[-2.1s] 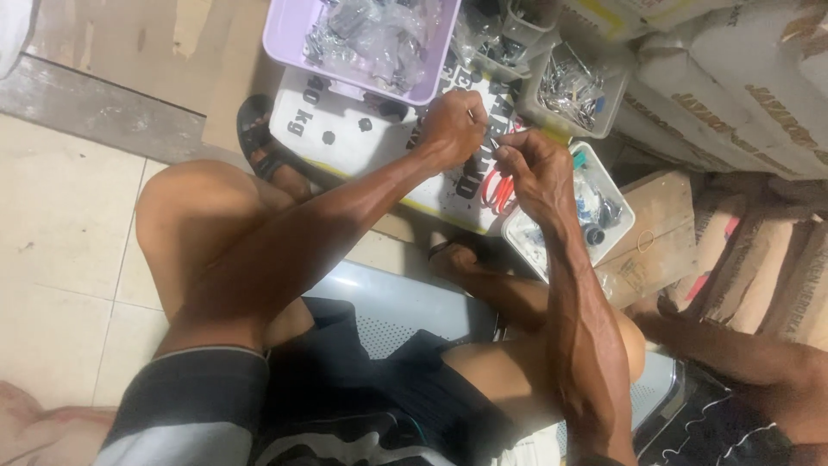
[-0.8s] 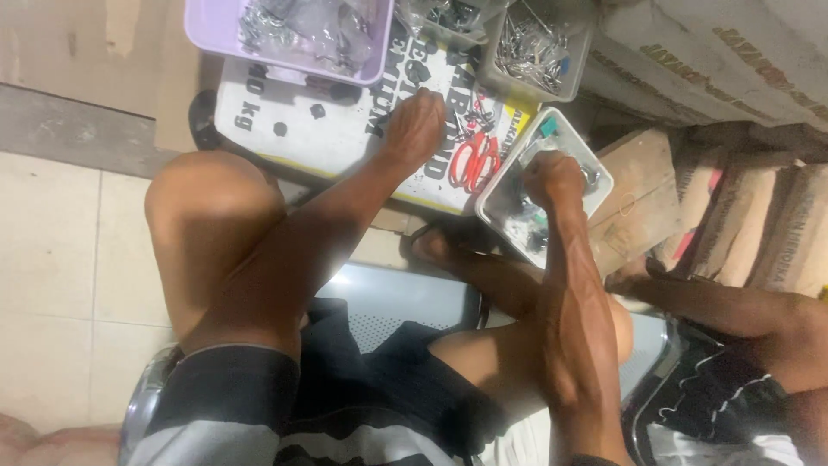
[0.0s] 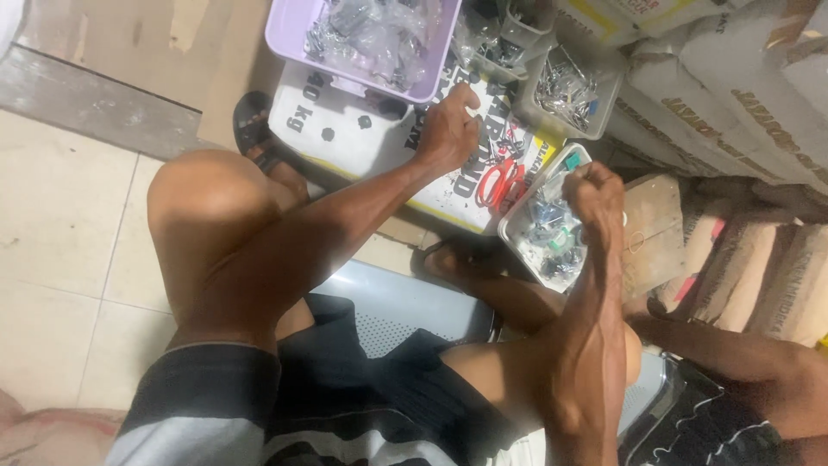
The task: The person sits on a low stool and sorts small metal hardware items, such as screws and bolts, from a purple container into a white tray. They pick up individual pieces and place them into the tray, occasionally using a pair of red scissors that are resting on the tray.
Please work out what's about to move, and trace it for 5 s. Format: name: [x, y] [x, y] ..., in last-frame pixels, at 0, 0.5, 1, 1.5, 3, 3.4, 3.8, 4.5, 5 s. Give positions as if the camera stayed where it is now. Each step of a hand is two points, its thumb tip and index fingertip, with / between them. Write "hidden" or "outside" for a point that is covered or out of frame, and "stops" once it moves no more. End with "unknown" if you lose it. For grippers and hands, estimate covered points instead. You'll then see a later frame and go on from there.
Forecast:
small metal screw: hidden [479, 118] [478, 121] [518, 130] hidden hidden hidden hidden hidden
small metal screw: hidden hidden hidden hidden [478, 125] [476, 128] [481, 127] [500, 131] [523, 128]
left hand: [472, 120]/[475, 109] [492, 118]/[491, 123] [494, 122]/[494, 123] [519, 128]/[513, 137] [483, 128]/[485, 133] [482, 142]/[490, 133] [493, 144]/[492, 138] [494, 139]/[498, 134] [518, 119]/[524, 122]
right hand: [571, 186]/[571, 181] [520, 144]/[517, 148] [517, 141]/[516, 148] [515, 135]/[522, 133] [534, 208]/[533, 205] [546, 177]/[566, 144] [521, 138]/[526, 124] [508, 138]/[508, 130] [526, 132]/[530, 110]

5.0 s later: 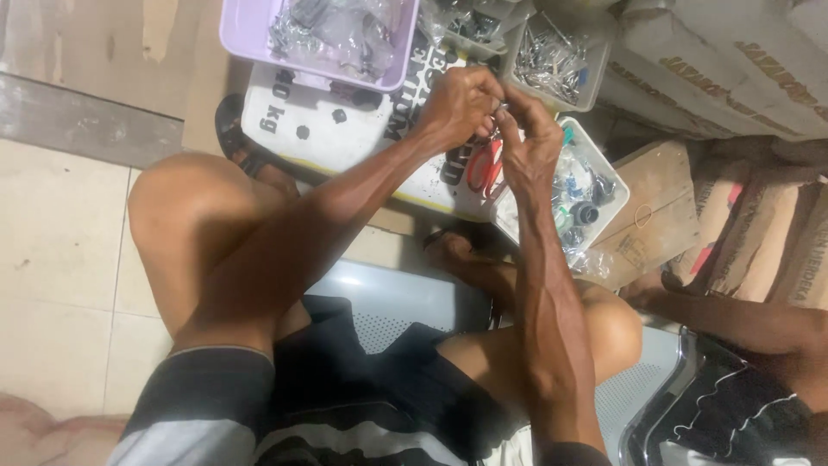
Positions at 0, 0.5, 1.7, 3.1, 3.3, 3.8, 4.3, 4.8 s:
small metal screw: hidden hidden [445, 101] [478, 119] hidden hidden hidden hidden
left hand: [495, 98]/[502, 100] [426, 142]/[427, 135] [455, 114]/[461, 108] [474, 120]/[486, 115] [461, 110]/[463, 105] [440, 129]/[442, 133] [452, 131]/[452, 138] [482, 128]/[488, 110]
right hand: [502, 111]/[504, 87] [516, 142]/[520, 130] [510, 141]/[510, 136] [485, 126]/[478, 121] [488, 129]/[480, 125] [567, 155]/[561, 151] [532, 179]/[525, 176] [574, 150]/[576, 149]

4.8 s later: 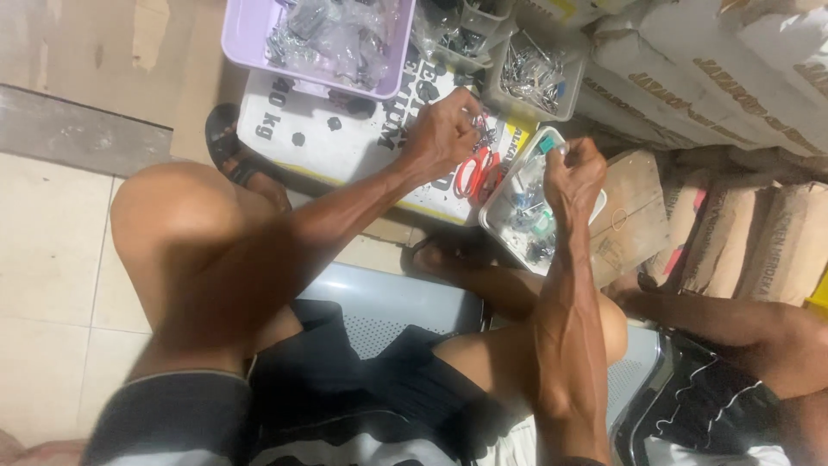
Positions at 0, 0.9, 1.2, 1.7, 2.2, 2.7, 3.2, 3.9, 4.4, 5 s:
small metal screw: [468, 111] [451, 111] [475, 111] [484, 103] [469, 120] hidden hidden hidden hidden hidden
small metal screw: hidden hidden hidden hidden hidden hidden hidden [433, 123] [438, 122] [472, 116]
left hand: [472, 136]/[477, 118] [468, 114]/[468, 112] [469, 106]/[475, 107] [473, 89]/[480, 99] [452, 116]/[467, 123] [441, 147]/[442, 144] [438, 139]/[436, 139] [441, 133]/[446, 129] [449, 131]/[453, 127] [467, 115]/[471, 117]
right hand: [555, 157]/[557, 156] [495, 126]/[497, 122] [488, 118]/[484, 115] [494, 109]/[487, 88] [463, 125]/[472, 119] [513, 150]/[519, 149] [543, 172]/[549, 171] [520, 133]/[513, 136] [477, 134]/[477, 138] [472, 129]/[477, 115]

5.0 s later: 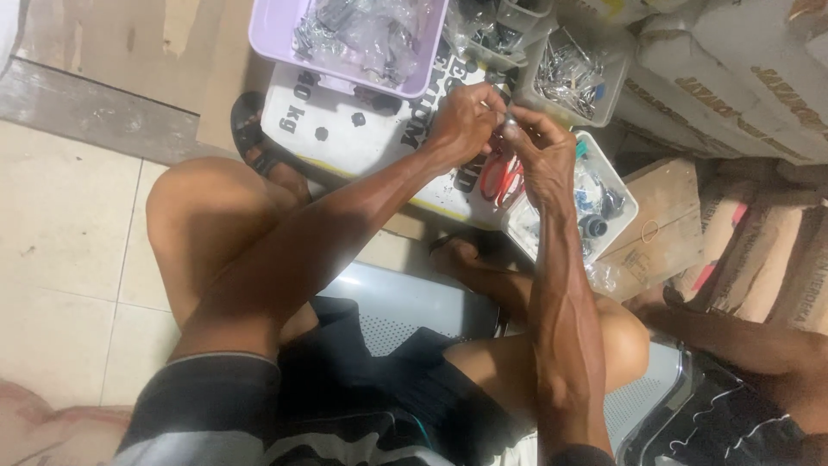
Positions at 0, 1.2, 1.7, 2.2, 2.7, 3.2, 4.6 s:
small metal screw: hidden hidden hidden [475, 113] [474, 116] [502, 116] hidden
left hand: [499, 114]/[504, 116] [473, 114]/[471, 105] [468, 110]/[463, 132] [480, 126]/[485, 108] [487, 131]/[489, 123] [500, 115]/[503, 115] [473, 135]/[474, 139]
right hand: [504, 130]/[510, 115] [586, 199]/[568, 197] [541, 208]/[536, 213] [540, 150]/[541, 143] [518, 135]/[516, 131] [510, 129]/[512, 105] [558, 193]/[553, 191]

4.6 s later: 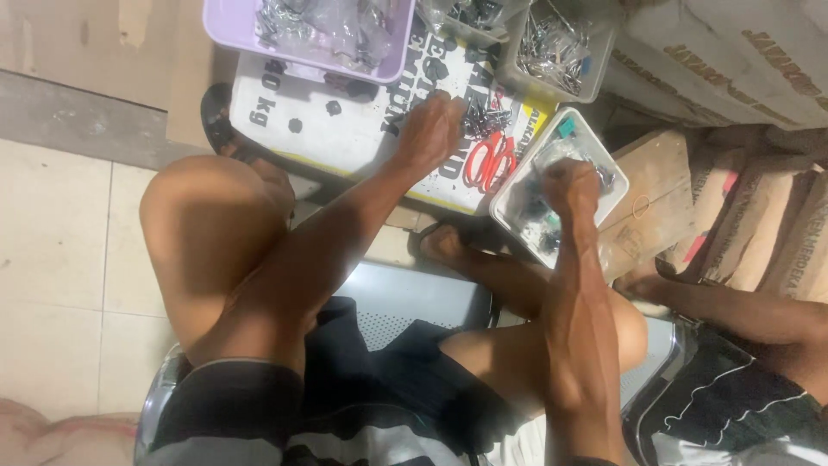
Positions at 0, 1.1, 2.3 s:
small metal screw: hidden [446, 111] [472, 111]
left hand: [453, 118]/[454, 122] [456, 120]/[464, 118] [465, 108]/[469, 111]
right hand: [544, 173]/[540, 172] [532, 128]/[535, 115] [475, 122]/[475, 111]

